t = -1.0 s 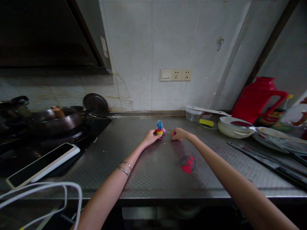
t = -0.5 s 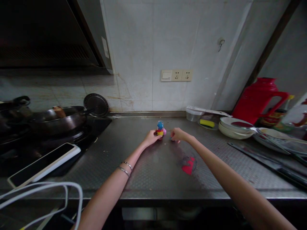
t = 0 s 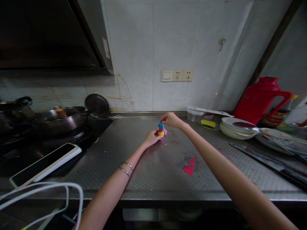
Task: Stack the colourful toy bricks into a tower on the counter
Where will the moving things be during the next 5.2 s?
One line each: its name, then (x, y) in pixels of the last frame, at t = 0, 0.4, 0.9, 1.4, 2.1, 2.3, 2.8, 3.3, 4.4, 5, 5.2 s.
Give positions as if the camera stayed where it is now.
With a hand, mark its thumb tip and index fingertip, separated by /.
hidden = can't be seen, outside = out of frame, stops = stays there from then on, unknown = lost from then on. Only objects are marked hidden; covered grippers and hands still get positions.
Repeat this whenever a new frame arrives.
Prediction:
pink round toy piece: (166, 132) (166, 132) (166, 132) (165, 133) (165, 118) (162, 120) (161, 121) stops
right hand: (163, 122)/(161, 122) (159, 118)/(162, 124) (161, 116)/(161, 123) (166, 131)/(164, 126) (166, 120)/(166, 115) (163, 121)/(163, 116) (162, 123)/(161, 116) (162, 123)/(161, 116) (168, 119)/(168, 113) (171, 117)/(167, 114) (173, 117)/(168, 115)

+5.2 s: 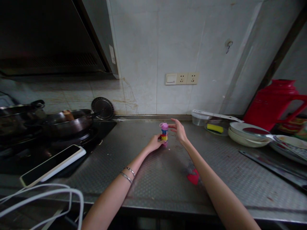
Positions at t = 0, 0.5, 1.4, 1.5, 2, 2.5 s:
right hand: (176, 121)/(171, 119) (177, 121)/(170, 120) (176, 120)/(169, 119) (178, 120)/(170, 120) (172, 123)/(168, 120) (172, 127)/(170, 120)

